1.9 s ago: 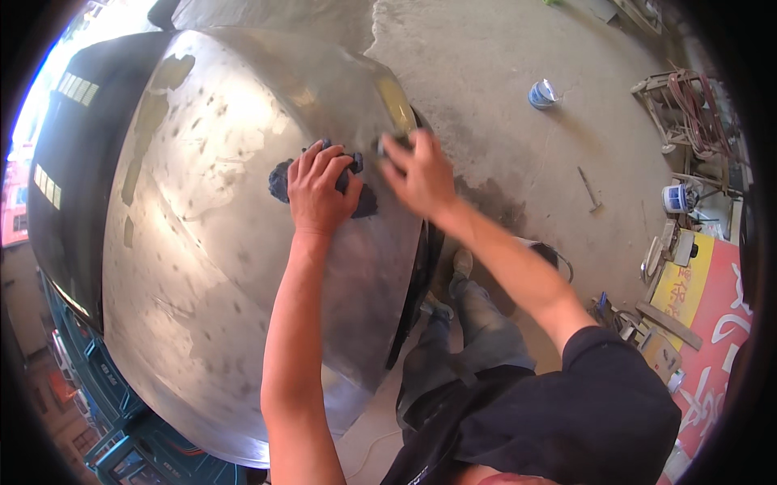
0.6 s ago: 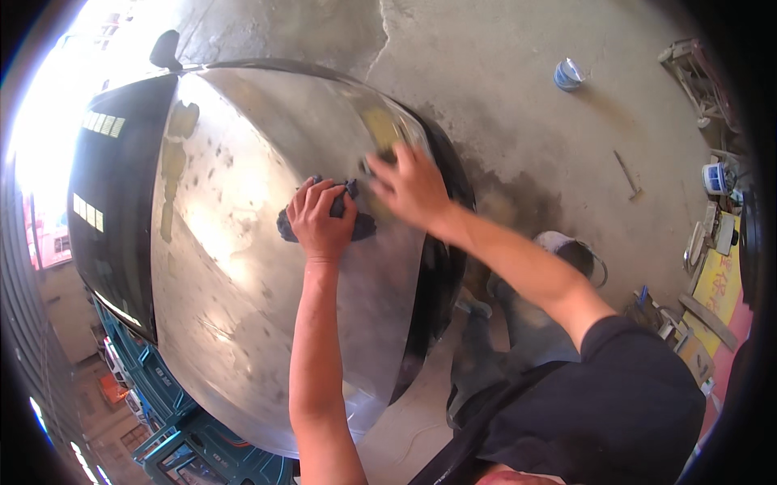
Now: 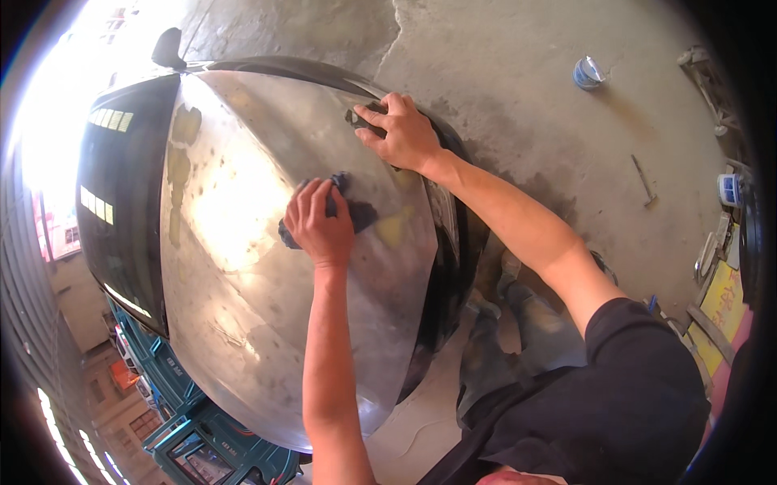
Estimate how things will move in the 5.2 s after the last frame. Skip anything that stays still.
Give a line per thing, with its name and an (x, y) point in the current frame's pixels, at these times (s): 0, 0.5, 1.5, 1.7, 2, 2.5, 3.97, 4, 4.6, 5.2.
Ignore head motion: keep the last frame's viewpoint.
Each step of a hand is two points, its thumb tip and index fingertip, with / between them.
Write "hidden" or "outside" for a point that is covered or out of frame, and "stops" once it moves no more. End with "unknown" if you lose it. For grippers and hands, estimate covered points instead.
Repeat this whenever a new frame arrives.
dark blue rag: (325, 216) (306, 215) stops
black sanding block: (369, 116) (474, 190) (515, 247) (510, 250) (507, 257) (514, 259) (497, 269) (498, 270) (524, 255) (516, 252)
left hand: (334, 189)/(328, 183) (434, 232)/(407, 197) (416, 159)/(379, 125) (426, 189)/(393, 153) (439, 233)/(409, 200) (404, 190)/(358, 169) (451, 270)/(416, 242) (450, 270)/(415, 243) (412, 151)/(370, 120) (414, 154)/(377, 118)
right hand: (363, 137)/(360, 112) (476, 174)/(464, 171) (516, 233)/(504, 231) (511, 237)/(498, 235) (506, 242)/(494, 239) (512, 239)/(498, 238) (494, 250)/(480, 251) (495, 251)/(481, 251) (524, 234)/(513, 241) (514, 233)/(500, 236)

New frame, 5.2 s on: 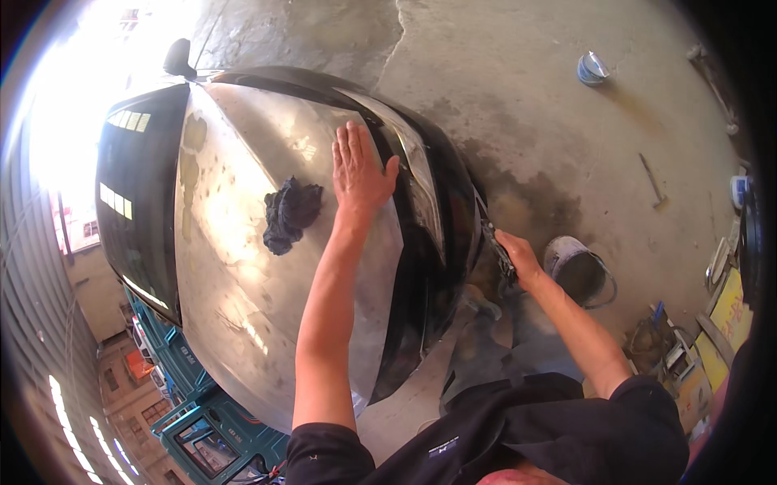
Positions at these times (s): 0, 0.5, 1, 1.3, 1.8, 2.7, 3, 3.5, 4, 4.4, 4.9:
dark blue rag: (290, 215) (290, 215) (290, 215) (290, 215) (290, 215) (300, 203) (316, 226) (314, 229) (319, 223) (318, 223) (314, 232)
black sanding block: (500, 252) (499, 253) (502, 271) (502, 271) (487, 255) (361, 185) (371, 190) (378, 203) (367, 178) (363, 174) (390, 217)
left hand: (394, 157)/(358, 125) (396, 145)/(361, 114) (416, 225)/(376, 199) (415, 258)/(377, 236) (405, 230)/(359, 211) (319, 189)/(287, 169) (341, 226)/(332, 215) (336, 221)/(333, 210) (341, 213)/(338, 205) (342, 214)/(337, 206) (335, 219)/(329, 212)
right hand: (497, 233)/(485, 236) (496, 233)/(484, 238) (500, 251)/(492, 259) (499, 251)/(491, 258) (483, 235)/(473, 239) (355, 205)/(352, 179) (361, 203)/(361, 178) (368, 214)/(368, 191) (357, 189)/(356, 166) (359, 191)/(357, 167) (378, 227)/(380, 204)

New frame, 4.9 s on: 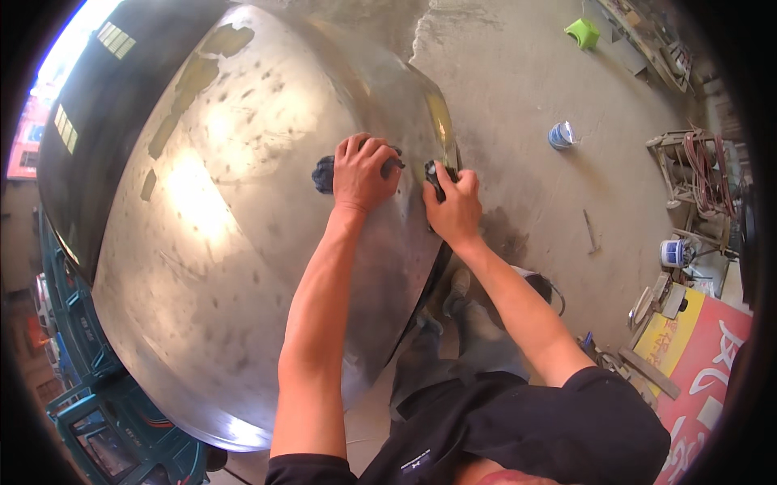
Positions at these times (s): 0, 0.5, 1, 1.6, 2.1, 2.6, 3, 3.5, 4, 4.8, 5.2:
dark blue rag: (357, 170) (364, 163) (357, 169) (360, 167) (360, 166) (358, 166) (352, 147) (358, 143) (361, 141) (354, 151) (344, 146)
black sanding block: (441, 178) (426, 133) (441, 176) (424, 154) (433, 144) (438, 155) (431, 155) (424, 89) (423, 74) (470, 58) (423, 39)
left hand: (391, 162)/(392, 152) (398, 163)/(399, 156) (392, 165)/(395, 155) (392, 163)/(396, 151) (395, 159)/(396, 149) (391, 161)/(393, 150) (387, 137)/(381, 133) (389, 134)/(386, 127) (390, 133)/(390, 123) (380, 137)/(369, 115) (346, 116)/(322, 114)
right hand: (425, 185)/(435, 165) (417, 143)/(424, 125) (425, 184)/(434, 163) (414, 167)/(417, 144) (425, 161)/(425, 136) (428, 171)/(428, 147) (422, 162)/(423, 138) (418, 106)/(418, 87) (418, 78)/(419, 66) (464, 43)/(454, 52) (412, 27)/(406, 39)

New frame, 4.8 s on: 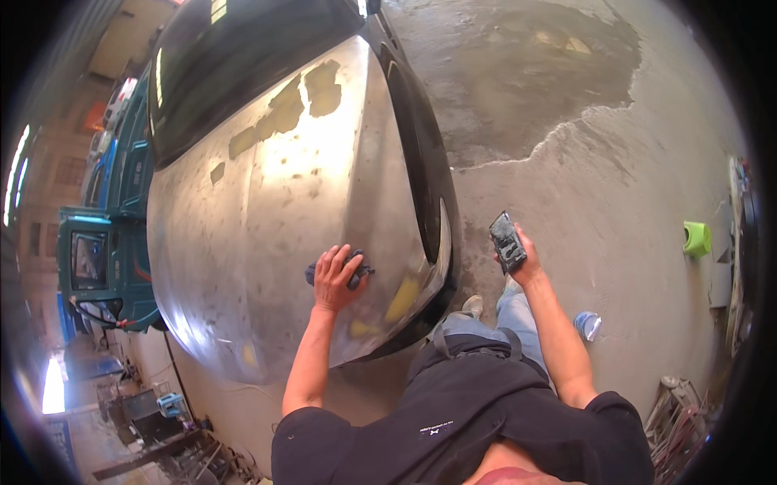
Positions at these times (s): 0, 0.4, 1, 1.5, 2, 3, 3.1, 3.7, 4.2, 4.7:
dark blue rag: (339, 269) (334, 259) (321, 214) (324, 182) (299, 104) (304, 157) (306, 158) (302, 148) stops
black sanding block: (507, 242) (483, 195) (361, 96) (339, 109) (333, 101) (323, 122) (323, 123) (324, 122) (329, 124) (345, 119)
left hand: (361, 273)/(359, 257) (348, 243)/(331, 232) (323, 190)/(308, 192) (331, 168)/(313, 175) (304, 100)/(287, 102) (302, 147)/(289, 164) (306, 147)/(293, 164) (302, 139)/(288, 157) stops
right hand: (517, 223)/(499, 227) (484, 173)/(469, 184) (354, 97)/(346, 91) (351, 120)/(330, 120) (339, 127)/(328, 129) (333, 125)/(317, 129) (338, 124)/(323, 128) (335, 119)/(318, 125) (340, 119)/(324, 127) (355, 113)/(339, 121)

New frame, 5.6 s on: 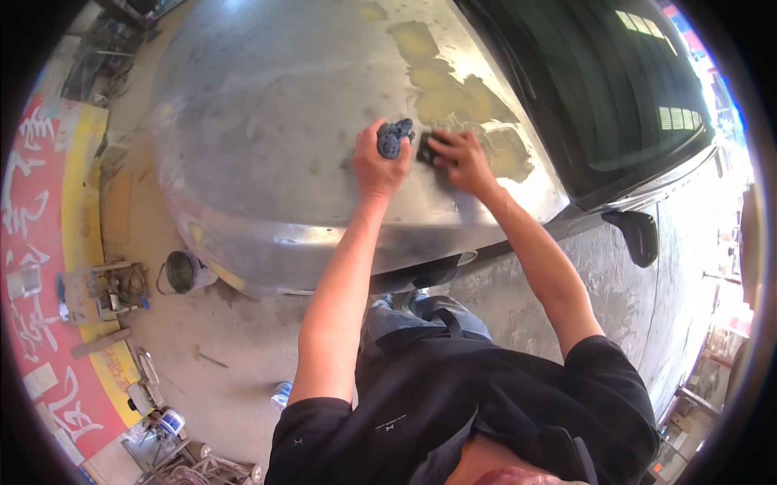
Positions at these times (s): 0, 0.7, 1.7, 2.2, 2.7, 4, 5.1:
dark blue rag: (392, 138) (395, 138) (477, 136) (383, 144) (384, 142) (394, 137) (392, 137)
black sanding block: (436, 149) (435, 150) (421, 161) (438, 161) (454, 197) (427, 136) (431, 140)
left hand: (407, 139)/(382, 120) (408, 139)/(384, 119) (485, 139)/(486, 130) (390, 146)/(379, 129) (392, 142)/(380, 125) (402, 139)/(389, 122) (399, 138)/(387, 122)
right hand: (441, 169)/(431, 148) (440, 169)/(428, 150) (428, 179)/(421, 158) (440, 183)/(430, 164) (454, 211)/(443, 195) (431, 161)/(417, 143) (438, 163)/(419, 146)

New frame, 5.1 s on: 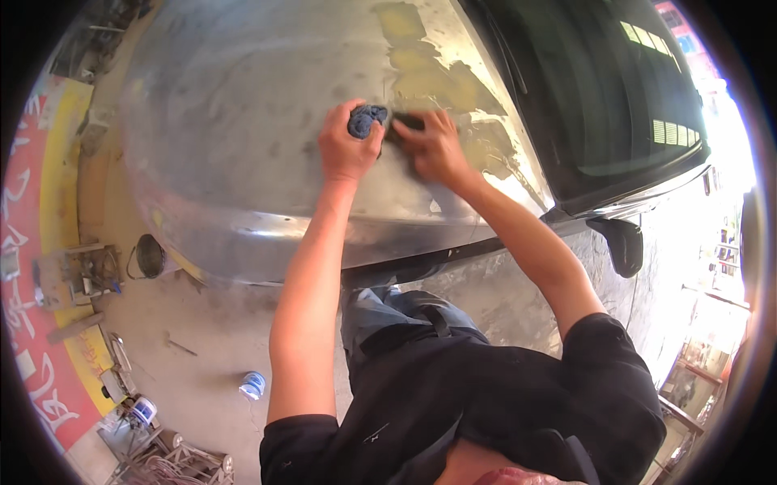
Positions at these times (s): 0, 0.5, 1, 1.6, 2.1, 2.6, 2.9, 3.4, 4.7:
dark blue rag: (365, 121) (361, 120) (369, 121) (381, 140) (466, 109) (380, 114) (393, 112) (390, 115) (398, 114)
black sanding block: (409, 127) (425, 170) (423, 127) (439, 164) (440, 168) (442, 172) (435, 132) (451, 185) (481, 130)
left hand: (372, 122)/(360, 104) (370, 121)/(358, 104) (379, 124)/(367, 103) (382, 137)/(386, 125) (465, 112)/(471, 104) (386, 120)/(385, 100) (393, 118)/(393, 95) (391, 118)/(391, 96) (399, 122)/(400, 101)
right hand: (414, 152)/(395, 133) (423, 174)/(405, 158) (430, 153)/(412, 130) (439, 176)/(425, 154) (436, 154)/(423, 138) (446, 184)/(433, 161) (438, 153)/(425, 132) (449, 187)/(434, 163) (478, 144)/(479, 121)

